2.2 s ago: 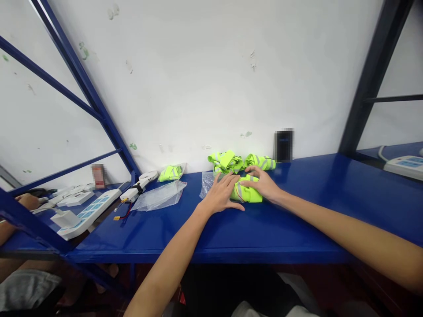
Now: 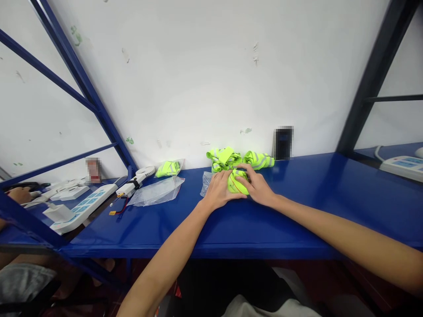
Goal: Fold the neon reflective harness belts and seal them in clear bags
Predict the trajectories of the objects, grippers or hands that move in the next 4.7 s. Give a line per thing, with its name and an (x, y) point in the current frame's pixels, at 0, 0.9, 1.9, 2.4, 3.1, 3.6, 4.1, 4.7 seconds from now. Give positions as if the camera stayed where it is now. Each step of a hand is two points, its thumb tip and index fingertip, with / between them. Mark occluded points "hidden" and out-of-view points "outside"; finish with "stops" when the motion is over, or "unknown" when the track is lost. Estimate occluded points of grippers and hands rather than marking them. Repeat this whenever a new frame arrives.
folded neon reflective harness: (237, 182) (225, 182) (216, 185) (219, 185) (215, 189) stops
left hand: (245, 197)/(235, 172) (239, 190)/(233, 170) (245, 192)/(242, 167) (249, 191)/(247, 165) (232, 178)/(229, 171) (230, 179)/(230, 174) (230, 177)/(229, 175) (226, 174)/(226, 174)
right hand: (237, 177)/(235, 169) (238, 197)/(227, 184) (235, 197)/(244, 200) (242, 186)/(242, 186) (234, 186)/(238, 188) (235, 194)/(232, 198) (235, 186)/(239, 192) (234, 187)/(234, 185)

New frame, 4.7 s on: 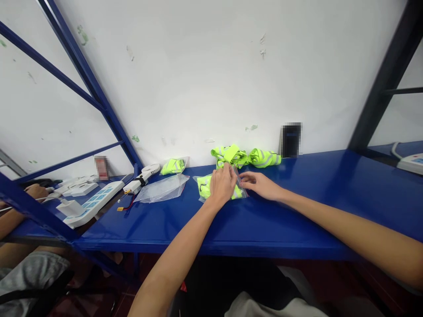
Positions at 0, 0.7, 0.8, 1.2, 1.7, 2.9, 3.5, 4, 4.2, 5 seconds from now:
folded neon reflective harness: (218, 187) (217, 188) (217, 188) (217, 187) (219, 187) (222, 188) (216, 184) (215, 183) (215, 184) (231, 181)
clear plastic zip bag: (220, 187) (219, 187) (219, 187) (219, 186) (221, 186) (224, 187) (218, 183) (217, 182) (217, 182) (231, 180)
left hand: (231, 172)/(231, 172) (231, 169)/(231, 170) (231, 169)/(231, 170) (230, 168)/(230, 171) (232, 169)/(233, 171) (239, 171)/(240, 171) (225, 164)/(226, 165) (225, 167)/(224, 161) (228, 170)/(226, 163) (246, 184)/(244, 170)
right hand: (239, 185)/(239, 183) (238, 183)/(239, 188) (238, 183)/(239, 188) (238, 184)/(239, 188) (238, 180)/(239, 184) (240, 177)/(242, 182) (239, 183)/(241, 188) (238, 184)/(240, 186) (238, 185)/(240, 187) (247, 166)/(247, 172)

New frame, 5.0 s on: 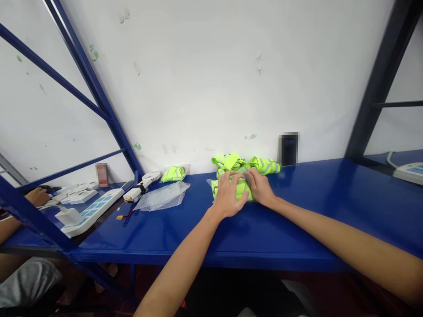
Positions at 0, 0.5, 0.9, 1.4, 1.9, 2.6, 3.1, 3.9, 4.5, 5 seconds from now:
folded neon reflective harness: (233, 189) (235, 189) (199, 173) stops
clear plastic zip bag: (233, 188) (235, 188) (200, 172) stops
neon reflective harness with black buckle: (229, 163) (229, 163) (228, 164) (226, 156) (236, 167) (238, 218) (250, 216) (257, 239) (251, 236) (245, 234)
left hand: (248, 193)/(245, 178) (236, 201)/(242, 178) (197, 175)/(202, 168) (211, 178)/(214, 178) (211, 177)/(209, 178) (216, 180)/(215, 181) (217, 174)/(218, 175) (229, 184)/(231, 179) (227, 179)/(225, 185) (213, 173)/(215, 179)
right hand: (248, 174)/(248, 180) (254, 169)/(250, 170) (235, 167)/(231, 154) (232, 151)/(235, 143) (248, 150)/(241, 151) (257, 209)/(232, 201) (247, 173)/(240, 174) (245, 182)/(242, 187) (244, 186)/(237, 170) (243, 179)/(242, 177)

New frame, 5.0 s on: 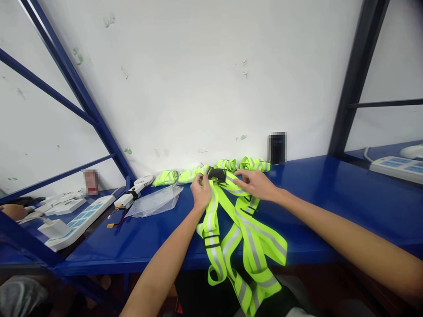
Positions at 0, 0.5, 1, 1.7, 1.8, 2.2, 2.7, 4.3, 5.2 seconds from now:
neon reflective harness with black buckle: (238, 233) (230, 228) (232, 228) (247, 222) (243, 227) (248, 240) (243, 239) (235, 240) (255, 239)
left hand: (206, 175)/(207, 181) (194, 169)/(195, 174) (210, 155)/(207, 155) (221, 150)/(226, 153) (220, 159)/(226, 163) (230, 184)/(230, 180) (218, 182)/(220, 173) unknown
right hand: (234, 180)/(234, 178) (256, 194)/(231, 186) (221, 186)/(221, 157) (242, 154)/(227, 145) (236, 169)/(230, 155) (233, 176)/(233, 176) (232, 180)/(227, 176) (223, 200)/(217, 180) (235, 174)/(242, 174)

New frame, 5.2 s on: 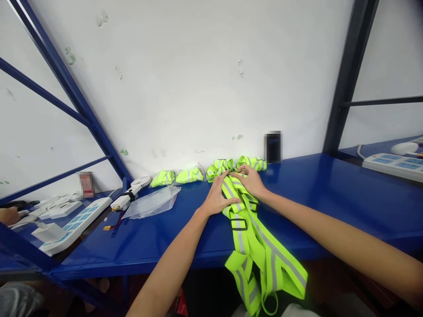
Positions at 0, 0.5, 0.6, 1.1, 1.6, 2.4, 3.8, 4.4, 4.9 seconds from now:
neon reflective harness with black buckle: (252, 238) (254, 241) (254, 242) (255, 232) (253, 233) (249, 218) (260, 224) (257, 216) (237, 206)
left hand: (241, 201)/(229, 171) (241, 201)/(243, 185) (240, 199)/(243, 187) (226, 190)/(231, 174) (230, 190)/(233, 179) unknown

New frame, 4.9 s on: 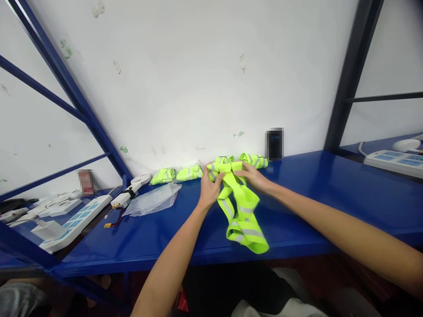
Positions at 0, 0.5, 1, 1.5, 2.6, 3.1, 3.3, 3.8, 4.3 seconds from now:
neon reflective harness with black buckle: (239, 203) (230, 201) (233, 195) (231, 197) (233, 188) (231, 186) (231, 186) (235, 195) (232, 196)
left hand: (225, 174)/(218, 164) (224, 175)/(213, 160) (240, 189)/(215, 159) (237, 197)/(233, 168) (226, 183)/(228, 167) (224, 179)/(223, 165) (225, 179)/(222, 166) (230, 186)/(229, 179) (227, 186)/(229, 176)
right hand: (234, 170)/(229, 166) (232, 182)/(232, 159) (235, 175)/(233, 163) (231, 178)/(232, 174) (229, 189)/(226, 161) (232, 177)/(228, 162) (232, 176)/(225, 165) (236, 188)/(225, 177) (235, 193)/(223, 177)

